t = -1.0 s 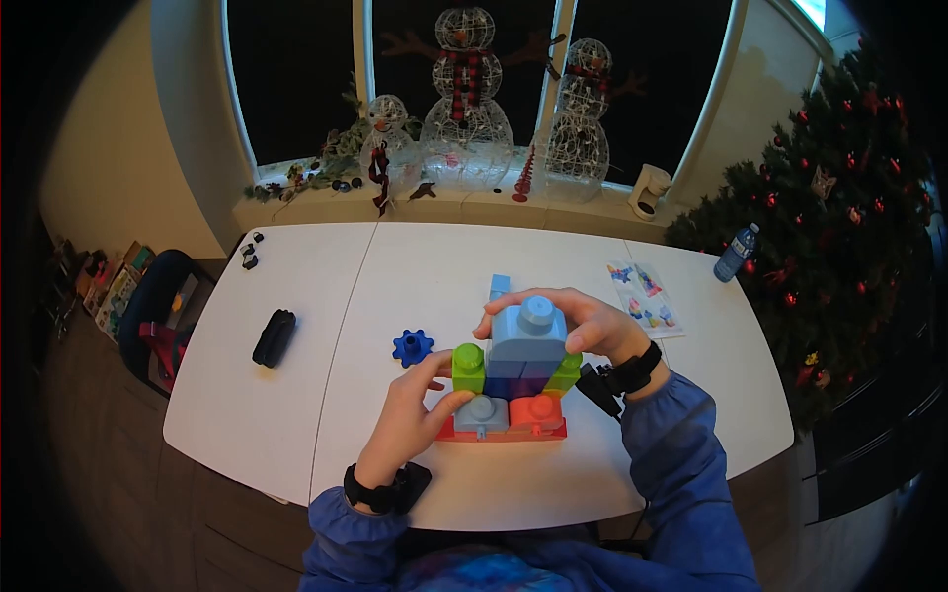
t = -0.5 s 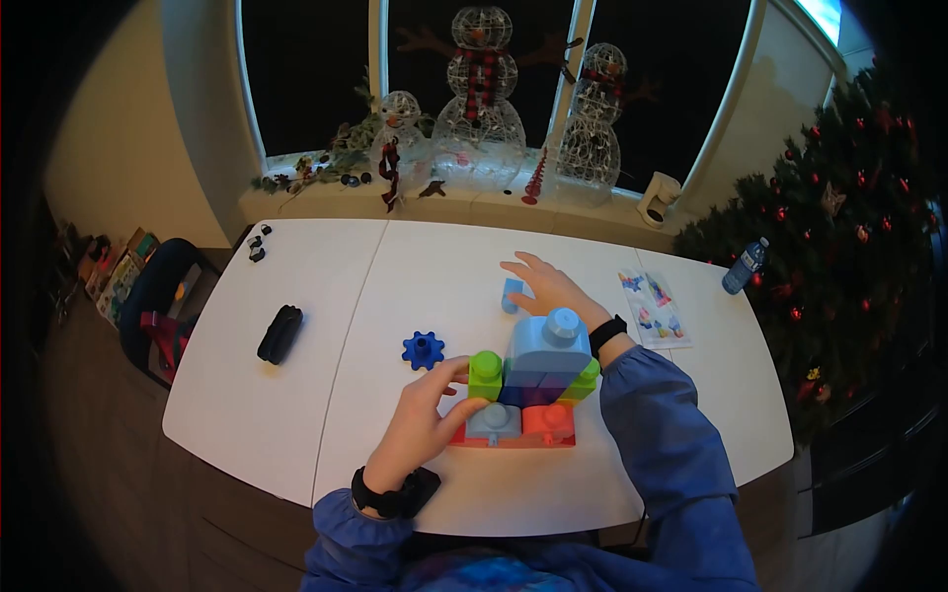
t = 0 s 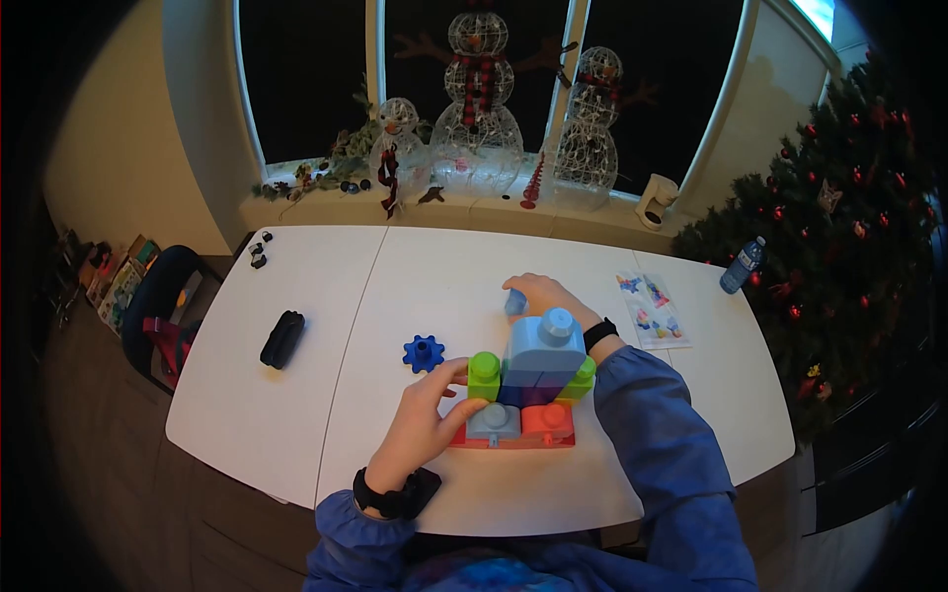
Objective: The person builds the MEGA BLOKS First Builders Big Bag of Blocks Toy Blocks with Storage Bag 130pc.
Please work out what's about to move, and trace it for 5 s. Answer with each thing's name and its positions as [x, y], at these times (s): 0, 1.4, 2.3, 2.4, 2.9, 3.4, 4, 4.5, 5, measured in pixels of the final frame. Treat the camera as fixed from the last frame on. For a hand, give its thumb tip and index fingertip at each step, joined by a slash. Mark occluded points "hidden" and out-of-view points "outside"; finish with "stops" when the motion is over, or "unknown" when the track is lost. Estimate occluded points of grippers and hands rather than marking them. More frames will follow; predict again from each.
small light blue block: [515, 302] [581, 320] [560, 265] stops
dark blue toy gear: [424, 354] [424, 354] [424, 354] [424, 354] [428, 358] [450, 412] [494, 417] [494, 413] [498, 410]
multicolored block tower: [526, 389] [529, 395] [527, 361] stops
left hand: [483, 403]/[475, 362] [485, 403]/[477, 362] [484, 369]/[479, 329] [460, 365]/[457, 325] [423, 359]/[414, 343] [453, 442]/[436, 411] [491, 439]/[482, 403] [496, 437]/[482, 327] [498, 432]/[476, 329]
right hand: [519, 304]/[505, 290] [555, 322]/[535, 294] [568, 355]/[565, 318] [569, 358]/[566, 321] [569, 358]/[568, 322] [572, 357]/[569, 322] [574, 357]/[570, 322] [575, 356]/[571, 321] [579, 356]/[576, 318]

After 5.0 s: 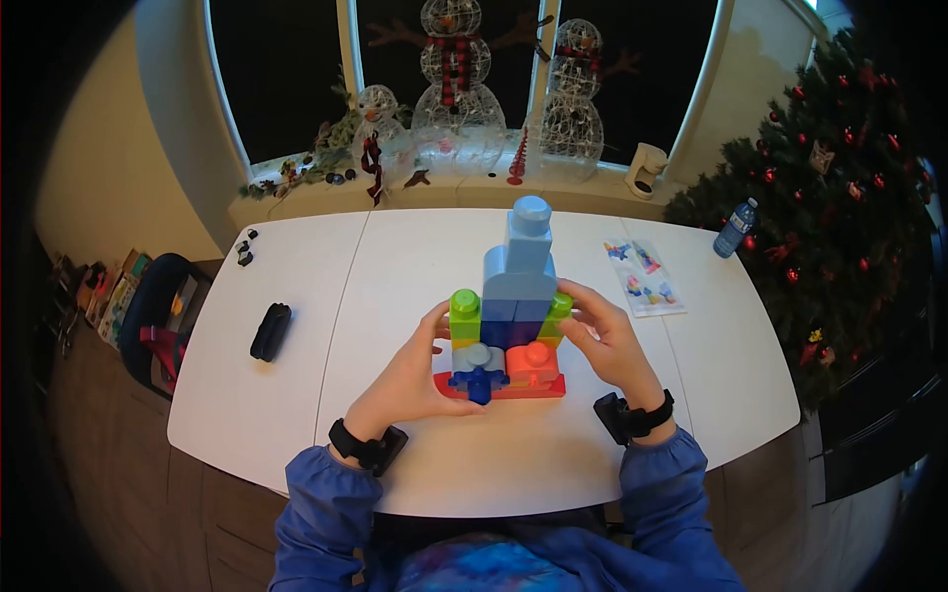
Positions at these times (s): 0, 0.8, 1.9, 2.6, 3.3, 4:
pink toy gear: hidden [618, 310] [529, 382] stops
left hand: [482, 407]/[454, 301] [494, 353]/[503, 324] [491, 358]/[502, 314] [486, 347]/[497, 312] [146, 483]/[135, 448] [143, 488]/[134, 456]
right hand: [561, 322]/[556, 283] [618, 320]/[632, 312] [532, 399]/[542, 403] [534, 403]/[537, 392] [851, 477]/[843, 462] [835, 463]/[815, 462]

